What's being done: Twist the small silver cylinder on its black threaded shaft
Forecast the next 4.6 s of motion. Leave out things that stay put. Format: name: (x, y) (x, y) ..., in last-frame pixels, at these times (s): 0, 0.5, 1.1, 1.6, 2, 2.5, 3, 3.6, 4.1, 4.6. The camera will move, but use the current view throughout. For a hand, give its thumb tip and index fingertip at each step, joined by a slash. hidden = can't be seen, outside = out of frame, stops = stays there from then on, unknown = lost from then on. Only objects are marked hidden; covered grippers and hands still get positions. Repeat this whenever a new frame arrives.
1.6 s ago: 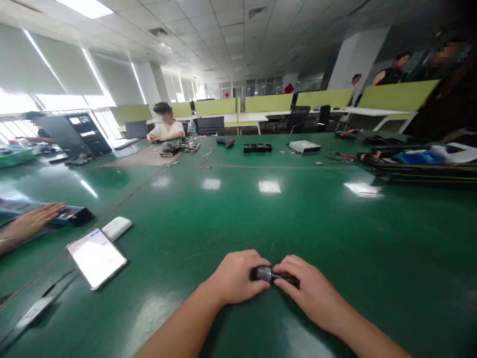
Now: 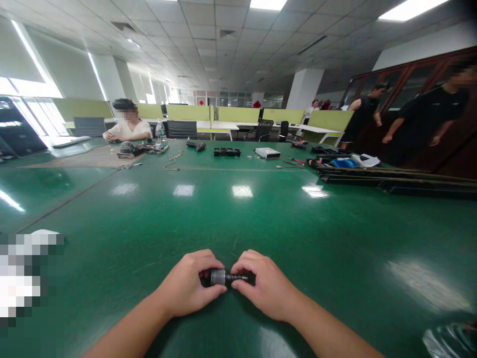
small black coil spring: (234, 277) (238, 278) (244, 277) (256, 274) (234, 279) stops
right hand: (236, 284)/(234, 281) (238, 285)/(234, 280) (244, 285)/(240, 281) (256, 281)/(250, 278) (246, 290)/(228, 264) (238, 288)/(232, 282) (236, 288)/(231, 282) (239, 289)/(234, 283) (241, 287)/(237, 283) (244, 286)/(239, 283)

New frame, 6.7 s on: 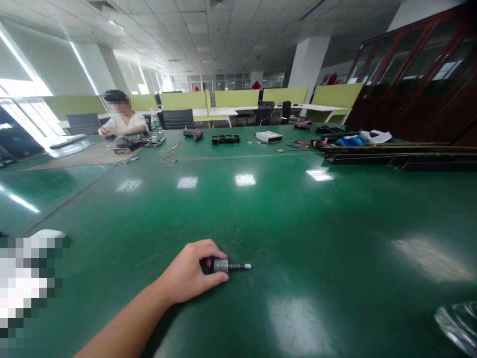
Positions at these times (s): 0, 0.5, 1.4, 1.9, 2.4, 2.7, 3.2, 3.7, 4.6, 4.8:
small black coil spring: (237, 266) (239, 265) (237, 264) (236, 265) (238, 265) (240, 264) (248, 263) (258, 259) (240, 266) (241, 266)

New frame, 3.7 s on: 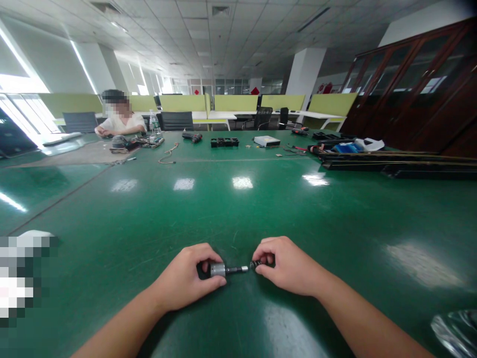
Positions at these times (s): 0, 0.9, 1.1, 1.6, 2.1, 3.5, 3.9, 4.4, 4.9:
small black coil spring: (256, 265) (238, 271) (238, 271) (238, 273) (239, 272) (246, 270) (254, 267) (236, 272) (239, 274)
right hand: (260, 268)/(255, 268) (242, 279)/(238, 274) (240, 279)/(238, 275) (238, 280)/(234, 275) (242, 280)/(238, 275) (248, 275)/(245, 273) (256, 271)/(251, 269) (246, 281)/(228, 259) (239, 284)/(234, 276)

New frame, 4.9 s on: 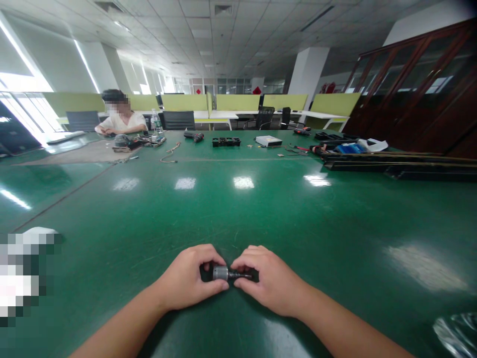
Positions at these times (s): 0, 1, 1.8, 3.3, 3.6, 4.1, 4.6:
right hand: (237, 284)/(233, 276) (239, 283)/(235, 279) (247, 279)/(245, 276) (242, 278)/(233, 274) (236, 282)/(231, 274) (238, 280)/(233, 275) (240, 283)/(238, 277)

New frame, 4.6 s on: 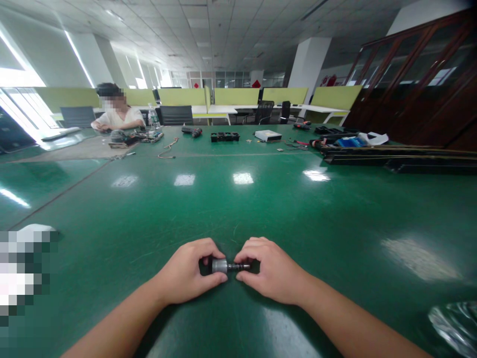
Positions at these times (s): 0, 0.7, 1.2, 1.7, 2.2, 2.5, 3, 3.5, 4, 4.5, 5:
small black coil spring: (238, 266) (244, 264) (253, 261) (234, 268) (234, 267) (236, 266) (237, 265) (237, 266) (238, 267) (244, 266) (256, 262)
right hand: (239, 276)/(237, 270) (247, 269)/(244, 268) (252, 267)/(248, 267) (245, 272)/(230, 258) (243, 272)/(235, 268) (238, 273)/(232, 268) (235, 274)/(231, 267) (238, 274)/(234, 269) (240, 275)/(237, 270) (246, 272)/(245, 269) (255, 269)/(255, 267)

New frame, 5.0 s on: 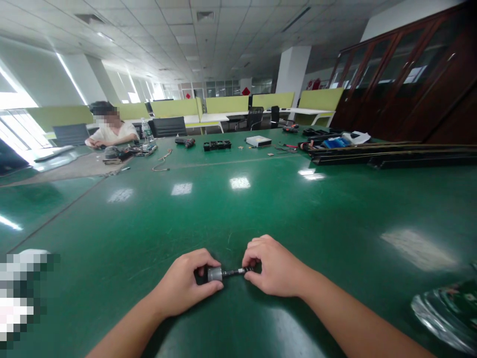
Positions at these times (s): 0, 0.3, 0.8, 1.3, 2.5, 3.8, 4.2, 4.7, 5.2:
small black coil spring: (248, 268) (251, 267) (230, 274) (231, 273) (230, 274) (236, 272) (249, 265) (228, 275) (229, 273)
right hand: (248, 276)/(248, 273) (251, 273)/(250, 272) (239, 281)/(225, 266) (234, 282)/(230, 275) (233, 280)/(230, 275) (238, 278)/(237, 274) (251, 269)/(247, 268) (238, 281)/(225, 269) (233, 279)/(228, 276)

